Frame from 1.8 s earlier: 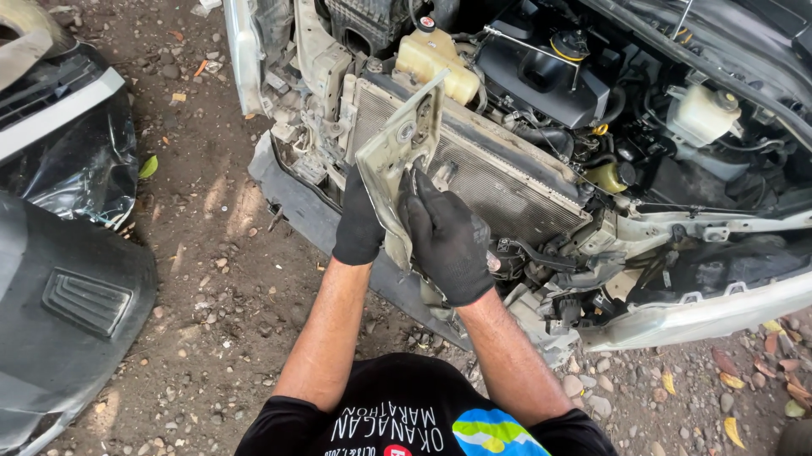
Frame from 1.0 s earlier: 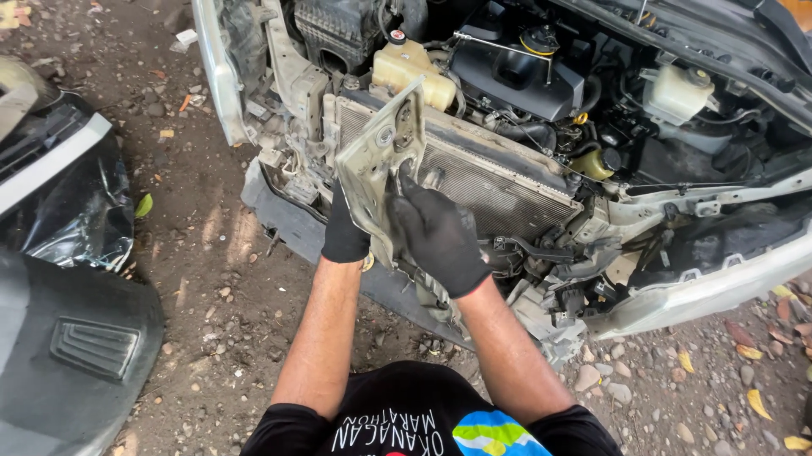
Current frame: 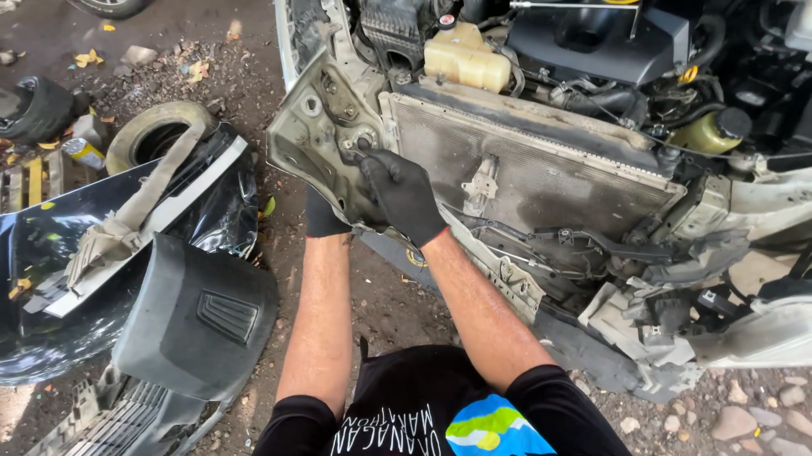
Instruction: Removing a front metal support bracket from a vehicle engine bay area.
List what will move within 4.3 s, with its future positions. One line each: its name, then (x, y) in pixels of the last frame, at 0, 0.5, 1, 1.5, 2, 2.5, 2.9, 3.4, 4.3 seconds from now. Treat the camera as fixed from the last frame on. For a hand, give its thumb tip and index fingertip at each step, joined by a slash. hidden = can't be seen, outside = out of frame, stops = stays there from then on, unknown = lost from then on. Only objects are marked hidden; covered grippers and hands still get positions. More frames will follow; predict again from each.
long grey metal support bracket: (343, 165) (348, 188) (369, 264) (377, 283) (382, 273) (390, 270) (372, 274) (344, 258) (337, 228)
small metal pliers: (360, 155) (364, 171) (388, 223) (376, 244) (371, 242) (358, 250) (354, 268) (328, 258) (308, 222)
clear-handled screwdriver: hidden hidden (491, 240) (483, 219) (486, 217) (464, 240) (451, 281) (420, 315) (380, 310)
left hand: (323, 173)/(346, 154) (319, 190)/(339, 171) (301, 218)/(330, 196) (318, 250)/(338, 234) (327, 247)/(345, 234) (334, 244)/(355, 233) (330, 242)/(352, 222) (338, 235)/(347, 205) (331, 210)/(346, 198)
right hand: (366, 164)/(360, 157) (373, 190)/(371, 170) (396, 240)/(392, 218) (386, 260)/(382, 239) (378, 255)/(378, 239) (365, 262)/(360, 242) (358, 281)/(355, 258) (329, 277)/(328, 244) (302, 252)/(309, 221)

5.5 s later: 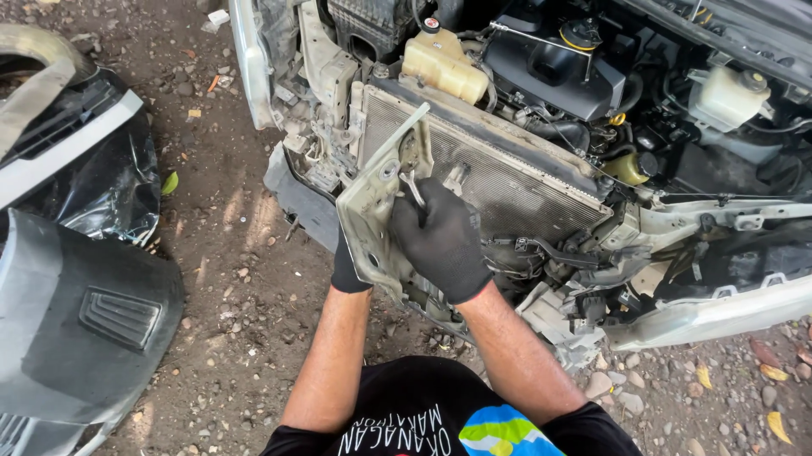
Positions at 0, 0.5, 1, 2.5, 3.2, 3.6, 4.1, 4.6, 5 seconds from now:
long grey metal support bracket: (381, 215) (387, 230) (375, 253) (363, 239) (385, 212) (389, 203) (416, 185) (387, 192) (355, 213)
small metal pliers: (414, 190) (422, 197) (452, 175) (397, 193) (407, 195) (408, 192) (443, 179) (414, 182) (412, 187)
left hand: (367, 177)/(394, 165) (385, 198)/(409, 187) (324, 228)/(350, 225) (323, 207)/(342, 200) (390, 180)/(397, 158) (400, 170)/(413, 157) (429, 172)/(445, 155) (395, 168)/(410, 156) (347, 185)/(358, 182)
right hand: (401, 205)/(407, 209) (412, 212)/(416, 219) (391, 222)/(431, 166) (409, 203)/(396, 194) (404, 211)/(406, 188) (401, 207)/(411, 183) (422, 199)/(437, 175) (408, 195)/(426, 161) (408, 199)/(416, 180)

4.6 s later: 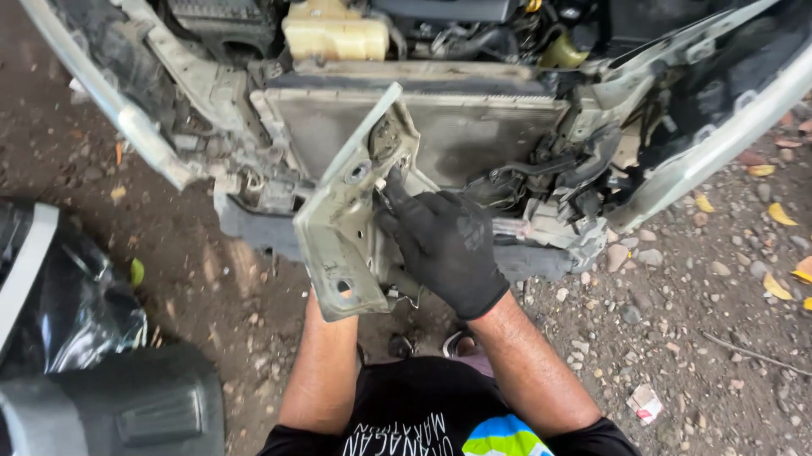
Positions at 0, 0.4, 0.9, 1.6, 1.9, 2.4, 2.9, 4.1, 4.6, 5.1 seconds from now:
long grey metal support bracket: (359, 215) (337, 246) (322, 272) (346, 275) (354, 265) (353, 233) (313, 170) (618, 159) (673, 207) (657, 258)
clear-handled screwdriver: hidden (496, 204) (503, 150) (489, 134) (486, 147) (504, 261) hidden hidden hidden hidden
small white plastic clip: (379, 184) (379, 184) (379, 184) (379, 184) (379, 184) hidden hidden (587, 66) outside hidden
left hand: (354, 188)/(362, 164) (313, 224)/(322, 213) (319, 248)/(322, 238) (323, 266)/(325, 256) (323, 258)/(325, 249) (316, 227)/(321, 218) (375, 196)/(384, 192) (569, 78)/(564, 76) (494, 17)/(486, 3) outside
right hand: (386, 215)/(386, 170) (388, 218)/(385, 193) (397, 209)/(394, 191) (404, 215)/(393, 199) (395, 221)/(391, 205) (416, 321)/(408, 270) (417, 254)/(420, 229) (533, 252)/(549, 215) (539, 248)/(555, 246) (505, 257)/(523, 257)

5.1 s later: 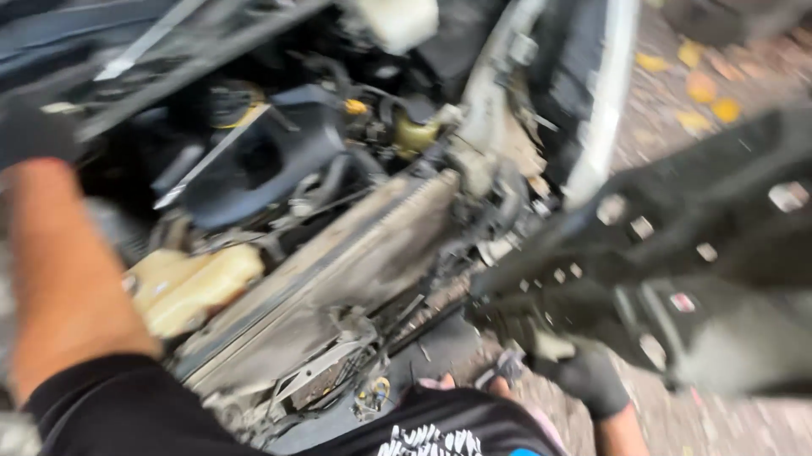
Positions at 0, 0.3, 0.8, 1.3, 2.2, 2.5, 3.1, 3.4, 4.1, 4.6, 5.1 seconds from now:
long grey metal support bracket: (660, 272) (688, 290) (674, 265) (719, 212) outside (692, 276) (453, 342) outside outside outside outside
clear-handled screwdriver: hidden hidden hidden (693, 382) (790, 442) (700, 408) outside outside outside outside outside
left hand: (104, 109)/(91, 109) (199, 163)/(199, 155) (558, 282)/(547, 253) (700, 301)/(670, 286) (693, 350)/(668, 351) (573, 380)/(561, 383) outside outside outside outside outside
right hand: (534, 364)/(545, 345) (541, 370)/(539, 342) (566, 383)/(559, 346) (684, 359)/(665, 328) outside (728, 361)/(691, 328) (518, 445)/(501, 437) outside outside outside outside

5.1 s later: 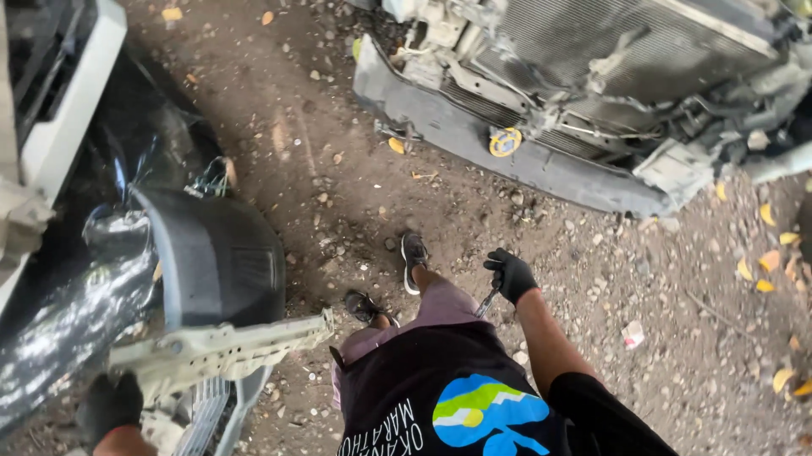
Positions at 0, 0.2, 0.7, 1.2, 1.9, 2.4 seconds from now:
long grey metal support bracket: (222, 351) (227, 353) (277, 345) (277, 345) hidden hidden
clear-handled screwdriver: (487, 301) (503, 310) (574, 319) (639, 327) hidden hidden
left hand: (132, 368)/(115, 379) (149, 352)/(127, 353) (350, 296)/(347, 283) (621, 208)/(615, 195) (635, 45)/(618, 54) (631, 51)/(623, 56)
right hand: (497, 252)/(488, 255) (512, 262)/(503, 261) (529, 297)/(527, 301) (634, 272)/(622, 277) (618, 265)/(609, 270) (626, 256)/(617, 262)

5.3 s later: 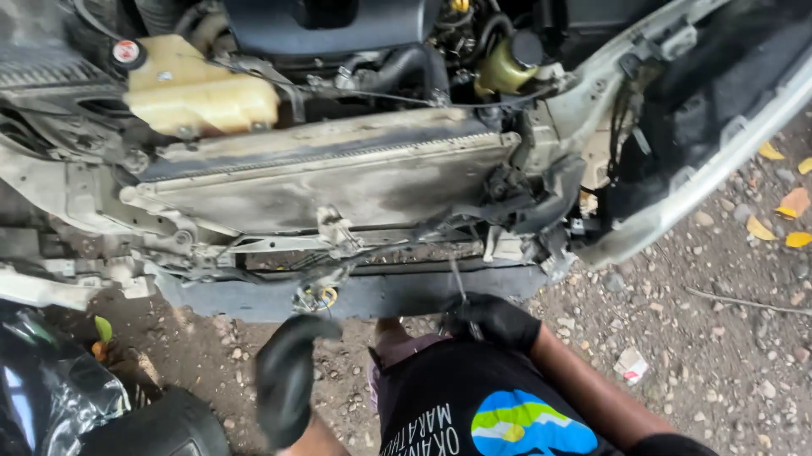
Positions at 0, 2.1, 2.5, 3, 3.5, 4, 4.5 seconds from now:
T-handle socket wrench: hidden (583, 98) (616, 230) (590, 385) (557, 360) (553, 361) (556, 372)
left hand: (326, 340)/(331, 314) (306, 352)/(309, 366) (437, 300)/(435, 295) (516, 228)/(490, 210) (502, 230)/(487, 220) (495, 224)/(479, 217) (544, 182)/(544, 144)
right hand: (460, 329)/(446, 316) (539, 59)/(549, 49) (648, 271)/(646, 261) (591, 409)/(582, 413) (559, 387)/(553, 386) (552, 389)/(546, 391) (554, 400)/(549, 402)

